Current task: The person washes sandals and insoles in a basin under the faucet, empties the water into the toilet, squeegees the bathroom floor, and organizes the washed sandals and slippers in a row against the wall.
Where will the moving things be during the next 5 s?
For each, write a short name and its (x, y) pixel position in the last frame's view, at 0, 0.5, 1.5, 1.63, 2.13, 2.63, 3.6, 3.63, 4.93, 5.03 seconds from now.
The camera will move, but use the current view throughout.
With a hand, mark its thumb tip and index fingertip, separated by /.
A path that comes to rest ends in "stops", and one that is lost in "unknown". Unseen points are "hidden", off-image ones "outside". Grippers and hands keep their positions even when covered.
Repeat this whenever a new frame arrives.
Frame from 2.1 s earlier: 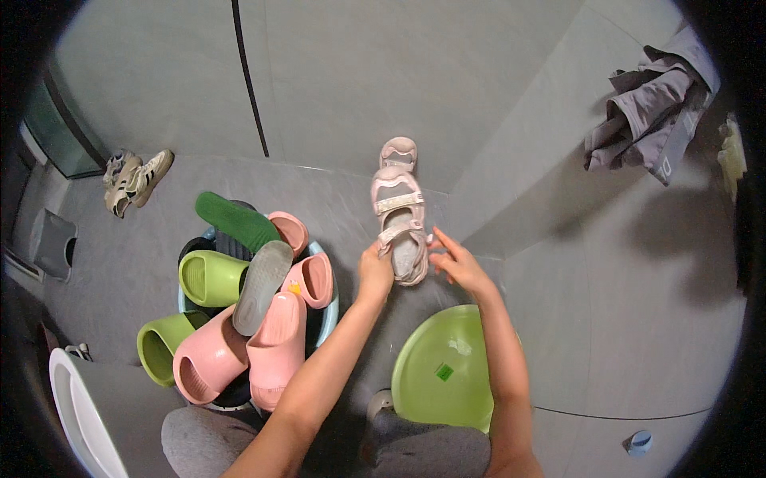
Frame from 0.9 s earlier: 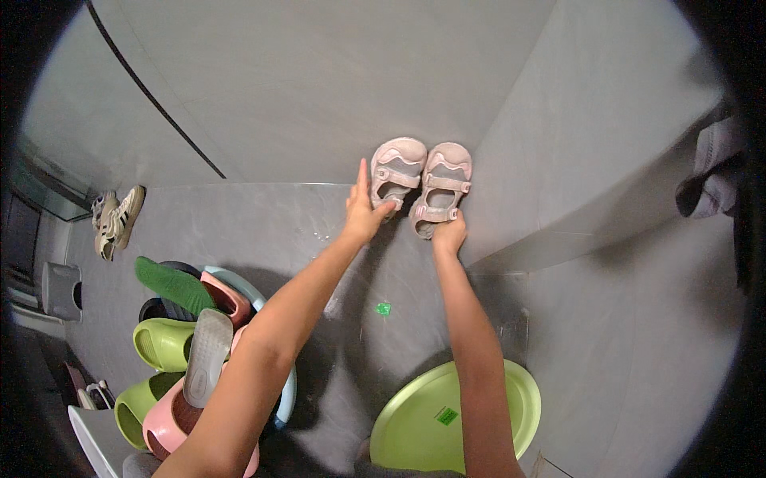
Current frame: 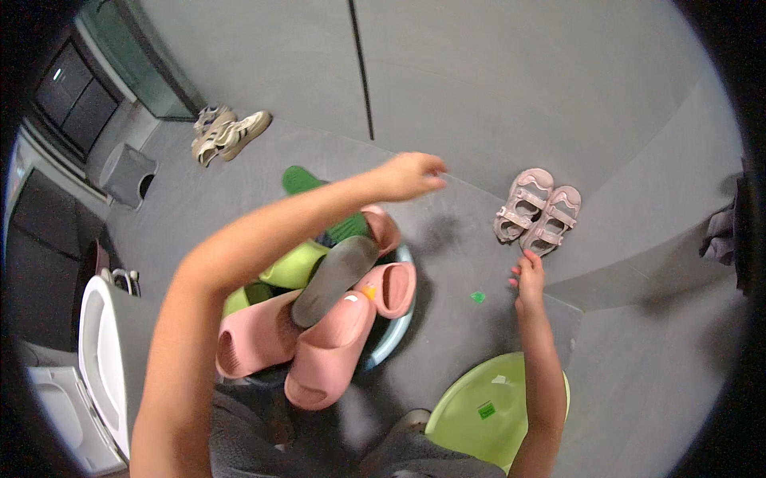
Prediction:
grey and green insole: (321, 201) (332, 211) (423, 218) (459, 203) (503, 246) (516, 222) (485, 283) (484, 285) (475, 288) (484, 277)
grey and green insole: (334, 280) (328, 280) (490, 241) (528, 252) (526, 258) (534, 258) hidden hidden (491, 288) (502, 286)
left hand: (439, 184)/(441, 166) (316, 208)/(334, 180) (435, 187)/(433, 171) (457, 197)/(460, 167) (517, 232)/(517, 227) (496, 236)/(503, 201) (473, 288)/(482, 260) (472, 292)/(480, 262) (468, 286)/(469, 240) (470, 275)/(451, 247)
right hand: (520, 256)/(524, 248) (365, 252)/(369, 225) (529, 220)/(528, 204) (559, 229)/(559, 215) (545, 230)/(548, 220) (519, 263)/(513, 251) (480, 292)/(498, 280) (481, 293)/(498, 282) (483, 298)/(496, 284) (496, 282)/(500, 277)

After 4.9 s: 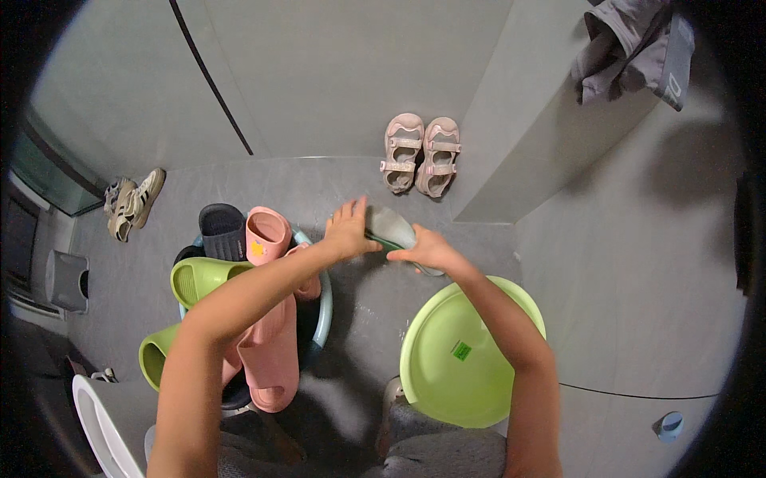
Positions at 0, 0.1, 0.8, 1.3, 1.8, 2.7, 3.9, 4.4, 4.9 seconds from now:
grey and green insole: (385, 240) (389, 227) (413, 135) (411, 120) (402, 121) (410, 120) stops
grey and green insole: (397, 233) (406, 226) (448, 136) (454, 125) (445, 121) (453, 126) stops
plain pink slide slipper: (231, 362) (231, 362) (231, 362) (231, 362) (231, 362) (231, 362) (319, 154) (369, 180) (364, 140)
plain pink slide slipper: (270, 354) (270, 354) (270, 354) (270, 354) (270, 354) (270, 354) (275, 350) (288, 341) (312, 130)
left hand: (382, 242)/(367, 202) (381, 232)/(356, 216) (391, 137)/(394, 139) (398, 121)/(396, 119) (385, 134)/(383, 120) (199, 251)/(191, 238) (250, 325)/(269, 315) (287, 302)/(309, 299) (297, 149)/(289, 143)
right hand: (399, 247)/(410, 230) (404, 227)/(411, 222) (451, 149)/(452, 145) (457, 135)/(466, 128) (441, 145)/(457, 126) (284, 278)/(294, 268) (341, 166)/(342, 151) (385, 188)/(386, 179) (370, 161)/(379, 144)

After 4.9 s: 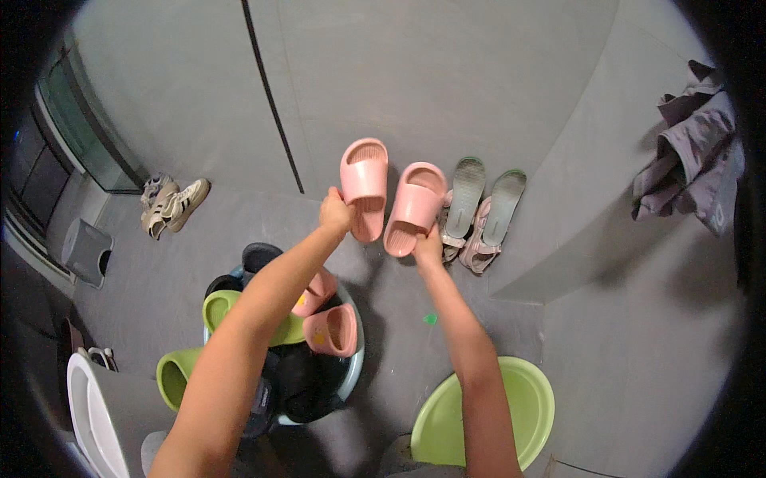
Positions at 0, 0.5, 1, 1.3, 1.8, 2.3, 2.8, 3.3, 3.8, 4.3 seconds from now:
green slide slipper: (233, 313) (233, 313) (233, 313) (233, 313) (233, 313) (239, 325) (186, 331) (214, 330) (169, 168) (283, 181)
green slide slipper: (180, 375) (180, 375) (180, 375) (180, 375) (180, 375) (180, 375) (118, 304) (204, 231) (262, 131) (328, 175)
left hand: (347, 203)/(340, 195) (353, 202)/(352, 203) (353, 209)/(350, 208) (352, 198)/(349, 194) (178, 313)/(177, 304) (177, 363)/(172, 374) (106, 262)/(102, 250) (189, 213)/(195, 198) (163, 137)/(169, 128) (273, 155)/(272, 148)
right hand: (414, 227)/(426, 211) (423, 223)/(426, 223) (415, 226)/(431, 216) (414, 234)/(427, 225) (302, 293)/(303, 288) (229, 301)/(212, 277) (203, 276)/(199, 262) (219, 249)/(232, 231) (285, 105)/(286, 92) (351, 149)/(341, 143)

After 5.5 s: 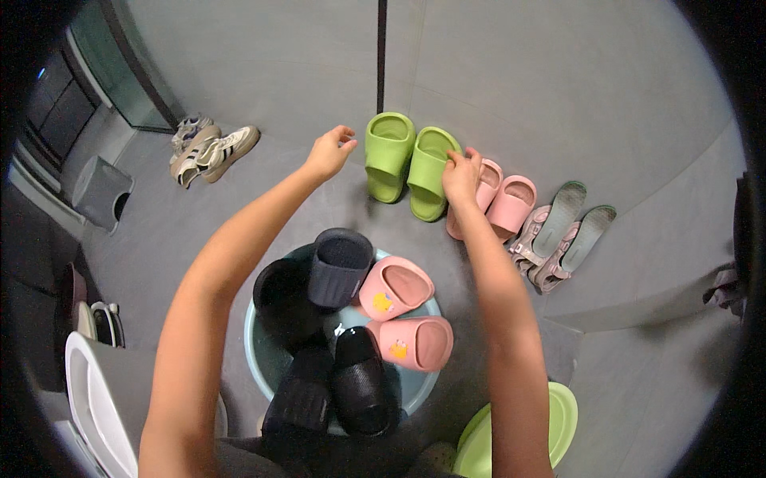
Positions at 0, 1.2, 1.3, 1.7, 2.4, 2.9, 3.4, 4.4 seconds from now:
pink slipper with yellow duck: (394, 288) (302, 120) (289, 130) (306, 139) (309, 134) stops
pink slipper with yellow duck: (413, 343) (440, 166) (398, 163) (346, 153) (343, 146) stops
light blue plastic basin: (343, 342) (343, 342) (343, 342) (343, 342) (343, 342) (343, 342) (355, 336) (443, 323)
navy slide slipper: (340, 268) (340, 268) (340, 268) (340, 268) (340, 268) (340, 268) (340, 268) (524, 326)
navy slide slipper: (300, 398) (300, 398) (300, 398) (300, 398) (300, 398) (300, 398) (300, 398) (351, 322)
left hand: (352, 139)/(349, 132) (270, 95)/(265, 88) (268, 103)/(264, 97) (294, 109)/(295, 104) (298, 103)/(300, 99) (282, 138)/(280, 123) (273, 310)/(270, 285) (325, 300)/(311, 287)
right hand: (450, 158)/(450, 147) (484, 169)/(494, 172) (440, 156)/(449, 152) (361, 125)/(363, 117) (354, 115)/(357, 109) (371, 162)/(374, 145) (434, 292)/(441, 274) (536, 290)/(545, 277)

